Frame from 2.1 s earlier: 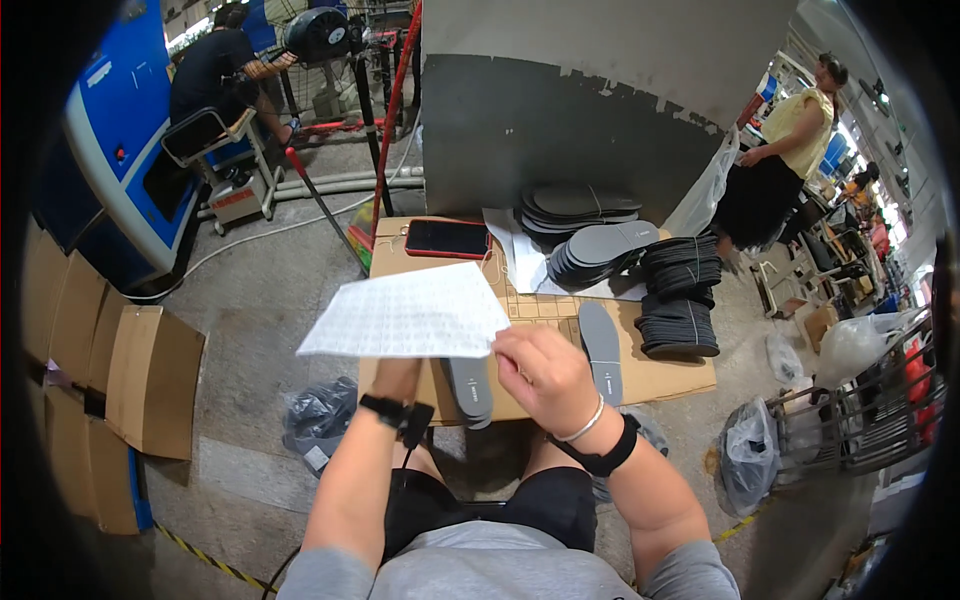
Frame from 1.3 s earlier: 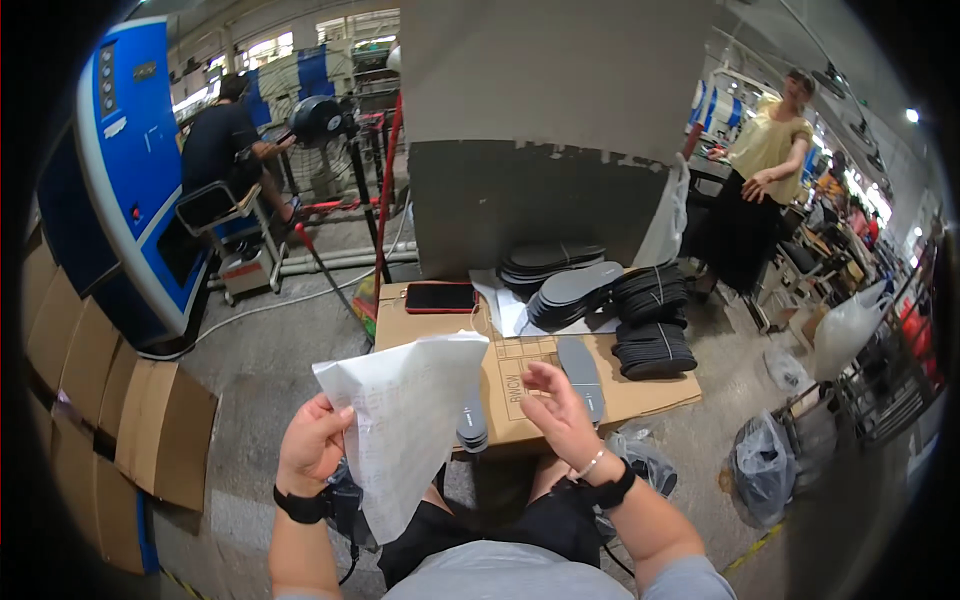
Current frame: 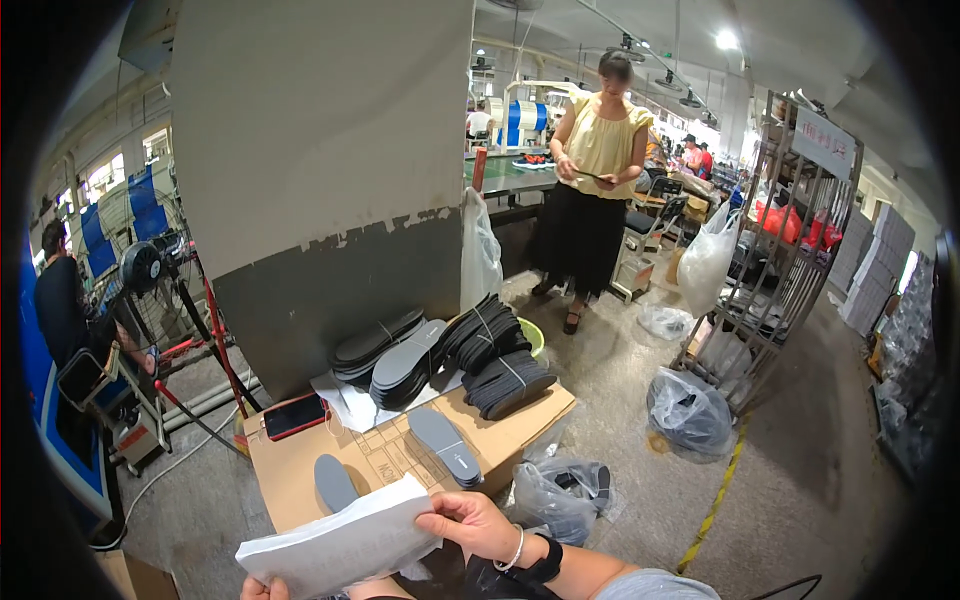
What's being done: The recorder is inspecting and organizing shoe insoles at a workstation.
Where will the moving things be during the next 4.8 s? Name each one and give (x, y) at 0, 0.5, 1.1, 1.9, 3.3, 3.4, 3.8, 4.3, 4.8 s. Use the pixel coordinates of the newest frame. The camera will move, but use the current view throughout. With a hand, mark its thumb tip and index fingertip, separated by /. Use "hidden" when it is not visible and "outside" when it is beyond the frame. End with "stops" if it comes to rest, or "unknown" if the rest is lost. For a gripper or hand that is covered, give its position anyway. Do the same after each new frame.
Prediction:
white sticker label sheet: (345, 543) (347, 546) (363, 555) (373, 548) (385, 549) (387, 552) (396, 563) (402, 563) (408, 569)
left hand: (281, 583)/(277, 565) (276, 589)/(270, 571) (280, 585)/(257, 559) (310, 590)/(283, 560) (328, 587)/(318, 582) (329, 580)/(319, 576) (344, 558)/(337, 557) (377, 559)/(371, 556) (385, 566)/(380, 561)
right hand: (422, 521)/(414, 520) (427, 523)/(418, 520) (433, 523)/(424, 507) (449, 524)/(442, 493) (453, 517)/(453, 510) (453, 515)/(454, 509) (441, 514)/(439, 493) (394, 537)/(390, 526) (374, 533)/(366, 518)

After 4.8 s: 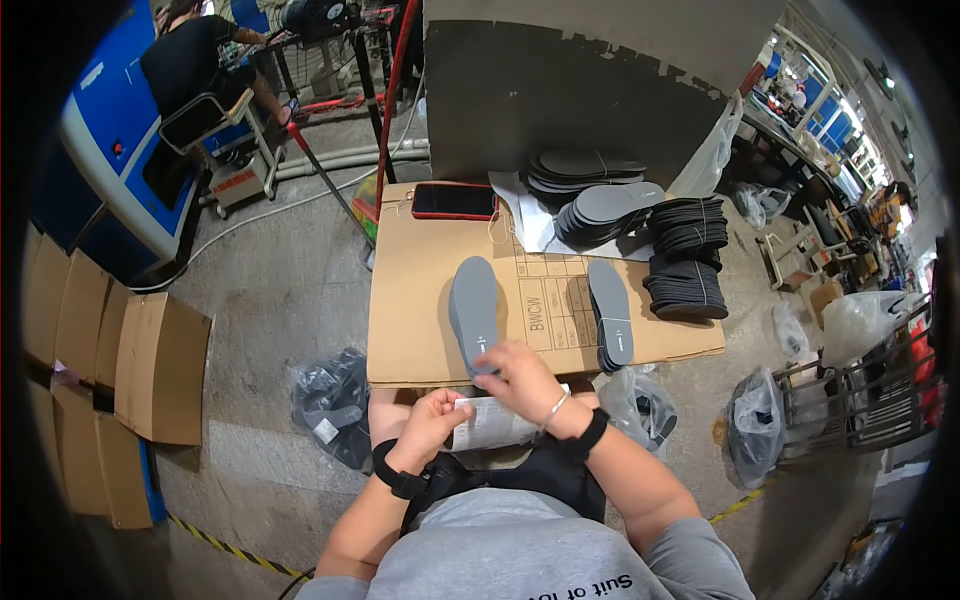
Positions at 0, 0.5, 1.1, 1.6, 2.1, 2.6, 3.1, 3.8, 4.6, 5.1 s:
white sticker label sheet: (492, 424) (499, 430) (505, 433) (510, 428) (514, 427) (514, 427) (505, 422) (505, 430) (517, 427) (517, 427)
gray insole with white logo: (477, 310) (477, 310) (477, 310) (475, 310) (477, 310) (476, 311) (504, 287) (536, 297) stops
left hand: (471, 410)/(468, 403) (471, 409)/(476, 406) (481, 423)/(484, 399) (488, 414)/(503, 395) (490, 416)/(503, 397) (491, 416)/(502, 398) (482, 400)/(486, 395) (471, 384)/(483, 385) (499, 405)/(498, 402) (498, 403)/(496, 401)
right hand: (487, 373)/(487, 352) (486, 410)/(483, 398) (488, 408)/(491, 400) (482, 345)/(486, 341) (477, 351)/(482, 348) (475, 350)/(479, 339) (494, 325)/(505, 310) (495, 395)/(494, 387) (481, 347)/(484, 346) (476, 355)/(478, 338)

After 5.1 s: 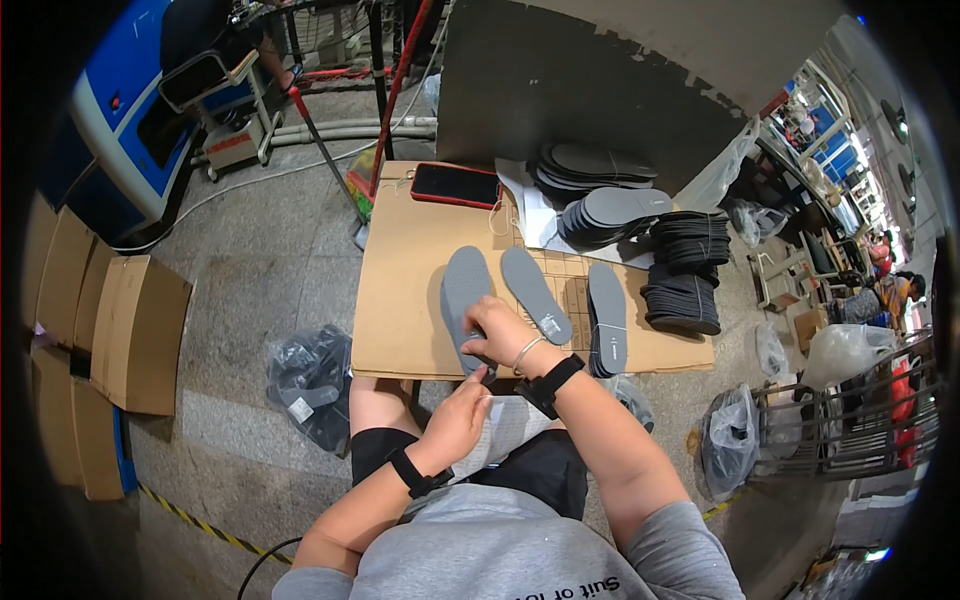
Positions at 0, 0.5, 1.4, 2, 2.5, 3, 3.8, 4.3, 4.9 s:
white sticker label sheet: (504, 427) (497, 421) (492, 407) (505, 425) (506, 427) (511, 429) (481, 423) (479, 417) (499, 434)
gray insole with white logo: (470, 301) (517, 279) (538, 299) stops
gray insole with white logo: hidden (474, 313) (474, 313) (468, 309) (468, 310) (470, 312) (555, 293) stops
left hand: (487, 400)/(485, 398) (474, 395)/(476, 399) (466, 372)/(475, 377) (493, 412)/(491, 410) (492, 411)/(489, 410) (492, 415)/(491, 413) (456, 391)/(464, 389) (455, 385)/(462, 383) (489, 416)/(491, 410)
right hand: (467, 348)/(470, 330) (491, 323)/(507, 298) (491, 389)/(494, 378) (477, 349)/(479, 343) (472, 348)/(475, 341) (473, 345)/(492, 320) (488, 405)/(488, 392) (487, 402)/(488, 386) (476, 349)/(479, 343)

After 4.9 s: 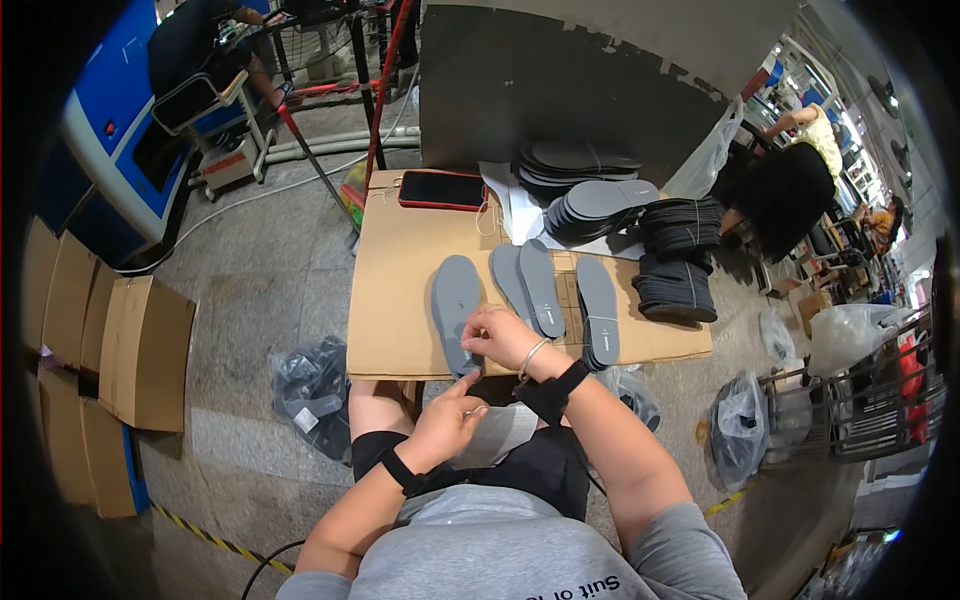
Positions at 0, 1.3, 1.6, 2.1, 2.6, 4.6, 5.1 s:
white sticker label sheet: (495, 430) (490, 422) (464, 412) (478, 411) (493, 420) (488, 422) (467, 414)
gray insole with white logo: (458, 309) (519, 273) (535, 286) (535, 286) (535, 286) hidden hidden
left hand: (484, 413)/(486, 407) (466, 406)/(468, 405) (444, 383)/(447, 378) (456, 392)/(458, 386) (464, 409)/(468, 404) (454, 395)/(456, 393) (442, 448)/(439, 443)
right hand: (467, 347)/(470, 341) (500, 328)/(515, 306) (484, 393)/(484, 384) (480, 394)/(477, 385) (479, 354)/(482, 348) (486, 388)/(487, 380) (488, 465)/(494, 444)

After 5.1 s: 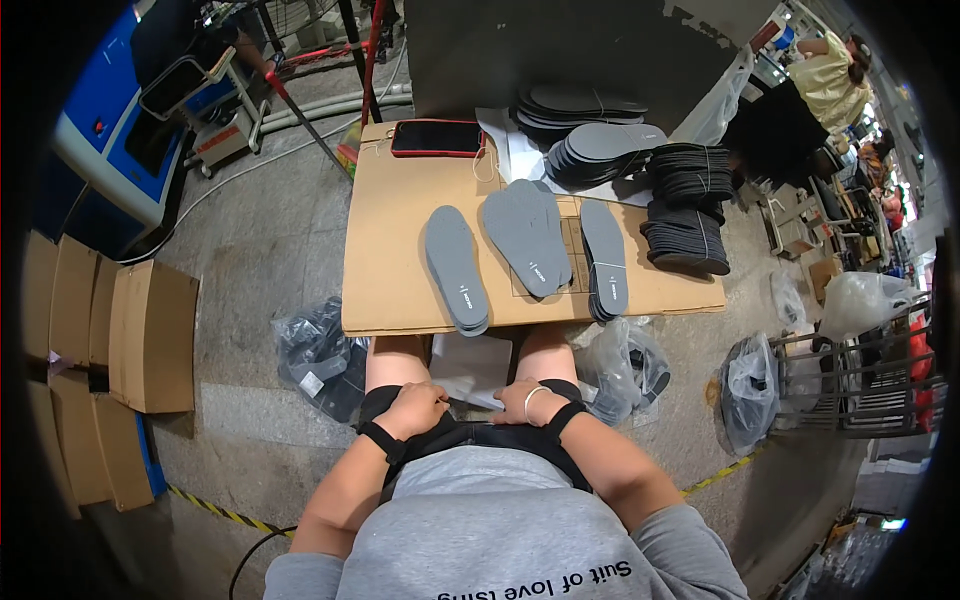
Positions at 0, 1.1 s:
left hand: (446, 405)/(443, 400) (443, 424)/(440, 420)
right hand: (494, 422)/(500, 400) (507, 439)/(510, 431)

